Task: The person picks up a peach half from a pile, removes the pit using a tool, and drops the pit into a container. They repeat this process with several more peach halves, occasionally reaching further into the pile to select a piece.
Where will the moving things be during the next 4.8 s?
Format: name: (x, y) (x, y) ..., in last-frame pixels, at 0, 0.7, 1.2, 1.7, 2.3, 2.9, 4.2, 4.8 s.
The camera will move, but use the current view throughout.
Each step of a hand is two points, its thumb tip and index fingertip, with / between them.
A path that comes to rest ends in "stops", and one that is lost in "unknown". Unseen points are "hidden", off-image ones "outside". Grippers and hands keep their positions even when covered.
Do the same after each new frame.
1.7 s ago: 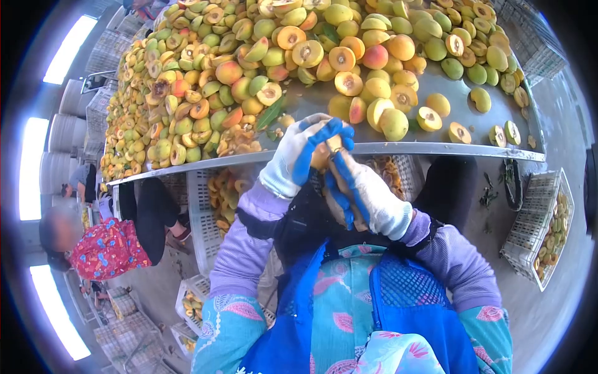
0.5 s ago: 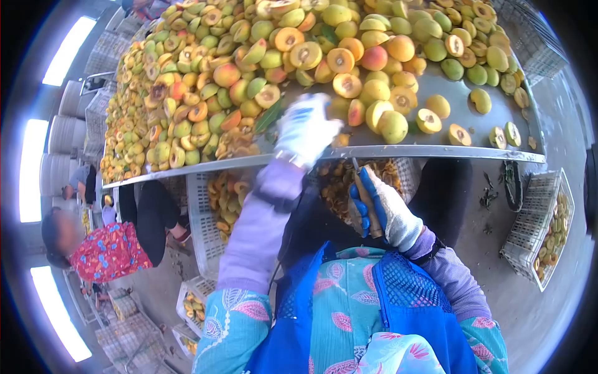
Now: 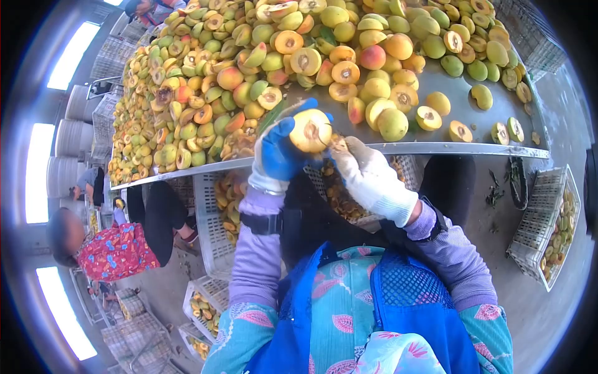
wooden-handled pitting tool: (338, 151) (336, 147) (340, 192) (332, 194) (364, 178) (334, 157) (335, 189) (381, 173)
large yellow peach half: (311, 131) (322, 142) (334, 149) (315, 147) hidden hidden hidden hidden
orange peach half: (343, 91) (343, 91) (343, 91) (343, 91) (346, 83) (320, 150) (328, 145) hidden
left hand: (287, 118)/(313, 105) (309, 116)/(332, 114) (330, 120)/(342, 130) (296, 118)/(328, 130) (352, 87)/(332, 91) (323, 133)/(329, 126) (321, 116)/(337, 129) (288, 133)/(279, 128)
right hand: (341, 145)/(343, 155) (338, 150)/(337, 160) (333, 156)/(326, 188) (329, 160)/(324, 193) (361, 161)/(355, 182) (340, 161)/(344, 164) (338, 154)/(326, 190) (383, 142)/(369, 172)

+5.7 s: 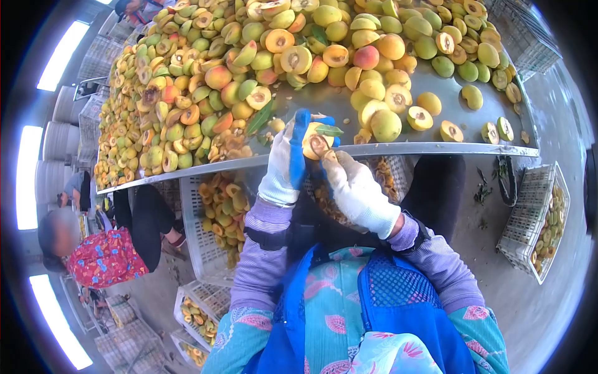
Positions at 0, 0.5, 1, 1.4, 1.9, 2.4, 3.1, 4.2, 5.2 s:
wooden-handled pitting tool: (327, 156) (331, 161) (336, 171) (340, 179) (346, 192) (293, 205) hidden hidden (320, 146)
red-tinged peach half: (318, 141) (324, 149) (350, 135) (340, 138) (325, 143) (271, 162) hidden hidden hidden
left hand: (298, 112)/(326, 122) (331, 130)/(333, 137) (339, 132)/(338, 118) (343, 105)/(355, 126) (318, 123)/(331, 126) (268, 162)/(269, 145) outside (265, 22)/(259, 26) (289, 122)/(291, 114)
right hand: (329, 160)/(326, 160) (331, 168)/(332, 172) (331, 184)/(333, 172) (352, 150)/(326, 153) (334, 155)/(323, 189) (283, 177)/(269, 209) outside (287, 14)/(293, 3) (325, 152)/(334, 153)

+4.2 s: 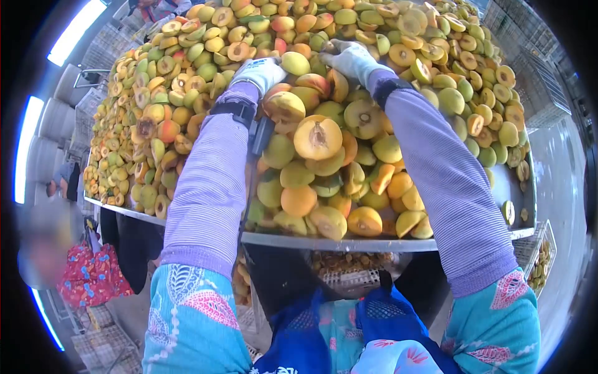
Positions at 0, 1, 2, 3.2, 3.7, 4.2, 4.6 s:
wooden-handled pitting tool: hidden (341, 263) (354, 262) (354, 311) (358, 316) (318, 329) (344, 305)
orange peach half: hidden (332, 249) (358, 263) (348, 258) (357, 258) (303, 277) hidden
left hand: (286, 66)/(277, 65) (314, 238)/(314, 222) (347, 250)/(352, 238) (350, 236)/(354, 230) (368, 240)/(374, 243) (293, 266)/(302, 253) (252, 228)/(236, 213)
right hand: (316, 65)/(323, 48) (348, 275)/(353, 263) (355, 272)/(347, 261) (364, 281)/(340, 305) (367, 285)/(351, 314) (315, 308)/(310, 336) (346, 280)/(339, 300)

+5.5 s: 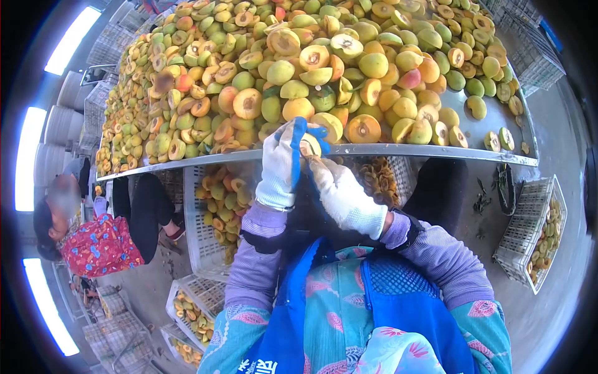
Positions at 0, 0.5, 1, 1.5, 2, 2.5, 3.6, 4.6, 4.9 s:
wooden-handled pitting tool: (314, 162) (326, 178) (355, 186) (344, 146) (316, 153) hidden hidden (299, 128) (323, 139)
yellow peach half: (309, 147) (325, 155) (252, 170) hidden hidden hidden hidden hidden hidden
yellow-orange peach half: (247, 103) (247, 103) (247, 103) (242, 110) (309, 145) (325, 146) (230, 179) hidden hidden
orange peach half: hidden hidden hidden hidden hidden hidden hidden (249, 130) (280, 149)
left hand: (298, 119)/(318, 129) (336, 128)/(343, 142) (249, 146)/(257, 151) (254, 108)/(245, 98) (309, 135)/(303, 118) (315, 131)/(323, 130) (233, 171)/(226, 164) (234, 123)/(244, 115) (250, 128)/(292, 118)
right hand: (312, 165)/(313, 173) (329, 159)/(318, 184) (353, 160)/(349, 191) (344, 145)/(337, 161) (320, 152)/(326, 161) (328, 161)/(312, 170) (363, 166)/(363, 192) (297, 125)/(292, 141) (316, 149)/(313, 160)

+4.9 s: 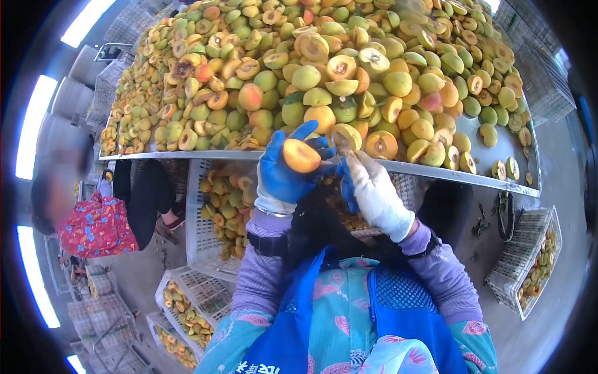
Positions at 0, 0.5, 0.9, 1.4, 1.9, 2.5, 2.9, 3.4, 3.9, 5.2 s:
wooden-handled pitting tool: (346, 151) (339, 168) (331, 177) (349, 205) (367, 204) (348, 199) (321, 150) (334, 171) (342, 170) (356, 185)
orange peach half: (301, 155) (324, 157) (328, 161) (337, 161) hidden hidden hidden hidden hidden hidden
pale peach half with red blush: (262, 120) (262, 120) (262, 120) (262, 120) (262, 120) (272, 123) (278, 125) (324, 161) (327, 162) (356, 160)
left hand: (274, 130)/(316, 126) (307, 140)/(318, 130) (310, 136)/(324, 137) (328, 130)/(338, 141) (253, 139)/(236, 138) (270, 133)/(272, 117) (267, 127)/(281, 111) (308, 127)/(343, 128) (339, 144)/(343, 139) (355, 133)/(361, 140)
right hand: (339, 161)/(333, 170) (339, 168)/(340, 174) (331, 178)/(332, 186) (351, 171)/(339, 203) (366, 179)/(359, 200) (347, 165)/(336, 196) (324, 148)/(321, 161) (337, 174)/(341, 183) (344, 172)/(345, 181) (357, 172)/(337, 192)

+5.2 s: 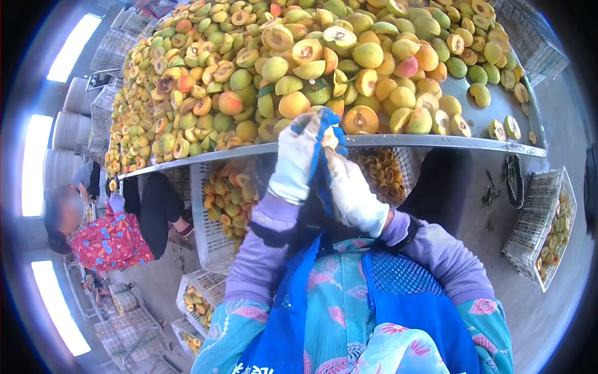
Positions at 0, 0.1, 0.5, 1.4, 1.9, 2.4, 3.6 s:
wooden-handled pitting tool: (330, 164) (329, 183) (336, 177) (307, 149) (308, 138) (323, 179) (345, 186)
red-cheeked peach half: (231, 103) (231, 103) (231, 103) (237, 112) (297, 129) (317, 136) (240, 165)
left hand: (319, 111)/(330, 118) (320, 111)/(331, 120) (325, 104)/(340, 121) (220, 106)/(235, 88) (300, 119)/(297, 99) (308, 116)/(319, 116) (234, 143)/(234, 140)
right hand: (327, 150)/(312, 174) (331, 148)/(317, 178) (335, 144)/(323, 174) (310, 150)/(308, 163) (311, 142)/(317, 146) (320, 148)/(310, 177) (344, 158)/(341, 186)

